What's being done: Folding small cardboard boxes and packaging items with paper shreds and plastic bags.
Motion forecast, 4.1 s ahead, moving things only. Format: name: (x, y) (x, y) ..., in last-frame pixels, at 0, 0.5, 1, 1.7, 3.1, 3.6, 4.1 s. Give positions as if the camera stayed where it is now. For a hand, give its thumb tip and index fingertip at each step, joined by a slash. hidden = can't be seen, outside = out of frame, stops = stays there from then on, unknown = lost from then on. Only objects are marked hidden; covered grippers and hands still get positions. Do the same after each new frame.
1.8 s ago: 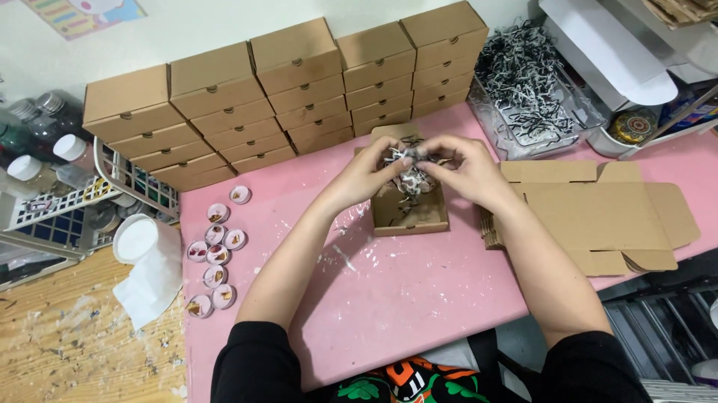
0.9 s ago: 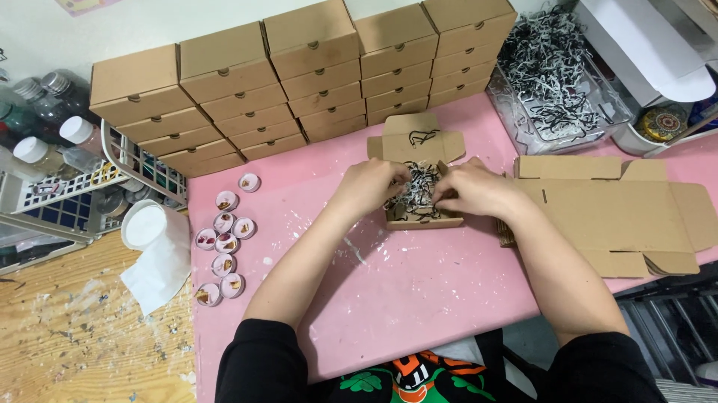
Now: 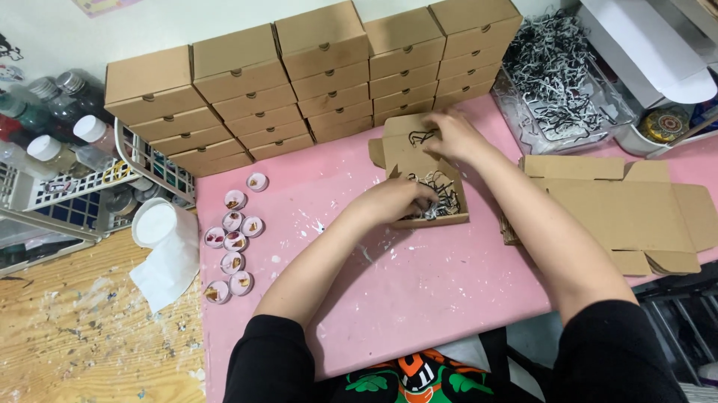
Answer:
bunch of black and white paper shreds: (433, 198) (429, 200) (447, 195) (448, 196) (447, 197) (447, 199) (426, 208)
small clear plastic bag: hidden hidden hidden hidden (566, 87) (564, 116) (487, 141)
left hand: (414, 209)/(433, 203) (395, 175)/(407, 160) (429, 211)/(438, 206) (428, 213)/(438, 207) (430, 214)/(444, 197) (429, 214)/(442, 185) (435, 194)/(436, 172)
right hand: (425, 149)/(425, 120) (444, 173)/(440, 169) (566, 107)/(552, 108) (541, 112)/(543, 98) (580, 96)/(602, 68) (590, 89)/(600, 81) (520, 111)/(536, 85)

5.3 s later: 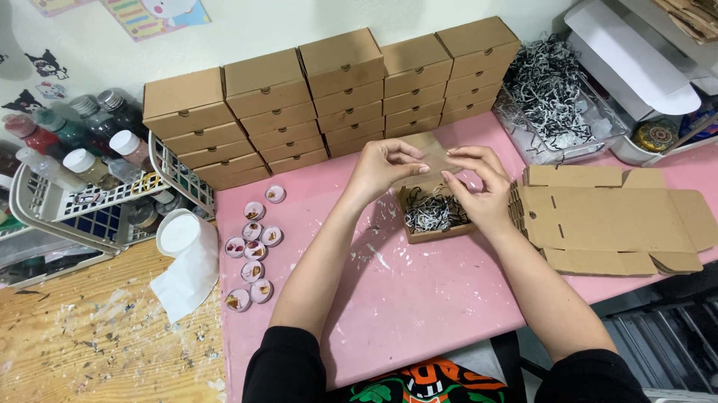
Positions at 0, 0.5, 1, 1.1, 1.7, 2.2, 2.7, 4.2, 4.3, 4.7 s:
small clear plastic bag: (432, 166) (432, 167) (420, 210) (417, 211) (406, 192) (325, 148) (291, 148) (344, 176) (351, 185) (382, 226)
round pink tealight candle: (275, 194) (275, 194) (275, 194) (275, 194) (275, 194) (275, 195) (276, 197) (379, 191) (391, 185) (409, 176)
left hand: (424, 169)/(418, 159) (425, 170)/(420, 159) (426, 192)/(430, 179) (424, 195)/(426, 184) (396, 172)/(393, 168) (308, 148)/(303, 146) (276, 142)/(267, 139) (325, 161)/(321, 157) (338, 168)/(333, 164) (372, 207)/(374, 203)
right hand: (445, 174)/(451, 156) (444, 176)/(449, 159) (432, 203)/(435, 196) (431, 206)/(435, 197) (430, 212)/(426, 202) (373, 228)/(372, 213) (273, 209)/(277, 169) (390, 205)/(381, 180) (404, 193)/(395, 170) (424, 186)/(419, 160)

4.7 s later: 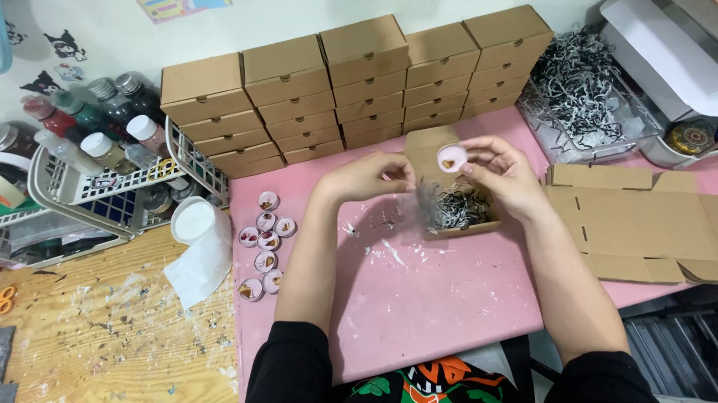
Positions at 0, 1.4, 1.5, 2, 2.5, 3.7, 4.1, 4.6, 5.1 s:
small brown cardboard box: (455, 197) (455, 197) (455, 197) (445, 201) (446, 198) (443, 194) (434, 182) (423, 181) (419, 183)
small clear plastic bag: (420, 208) (466, 168) (463, 161) (471, 178) (460, 190) (434, 181) stops
round pink tealight candle: (452, 158) (464, 178) (470, 173) (475, 185) (465, 200) (450, 192) stops
left hand: (409, 189)/(411, 186) (417, 160)/(407, 155) (418, 156)/(405, 152) (432, 254)/(406, 177) (432, 244)/(410, 183) (432, 239)/(405, 185) (420, 217)/(381, 170) (404, 209)/(378, 163) (402, 209)/(378, 168)
right hand: (464, 170)/(460, 143) (467, 168)/(461, 153) (473, 162)/(469, 149) (469, 179)/(462, 167) (457, 200)/(450, 188) (466, 171)/(484, 155) (480, 165)/(468, 150) (455, 179)/(444, 165) (446, 167)/(441, 161)

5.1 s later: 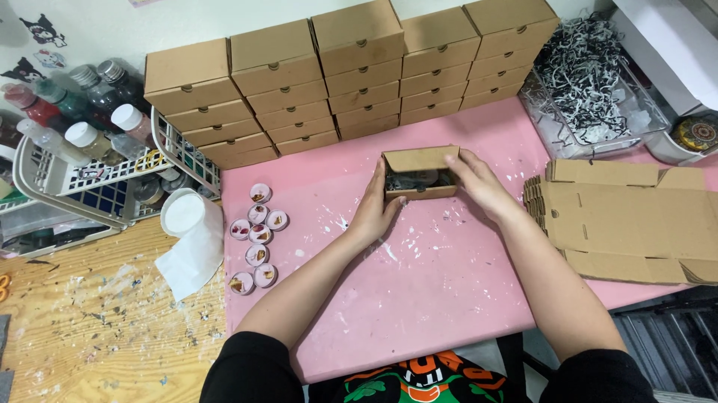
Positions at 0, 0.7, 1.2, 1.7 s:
small brown cardboard box: (421, 174) (419, 175) (419, 176) (416, 160)
left hand: (403, 200)/(378, 157) (397, 182)/(385, 158) (392, 182)/(389, 168) (398, 189)/(386, 153)
right hand: (449, 157)/(444, 150) (436, 183)/(436, 156) (441, 178)/(437, 163) (444, 171)/(447, 134)

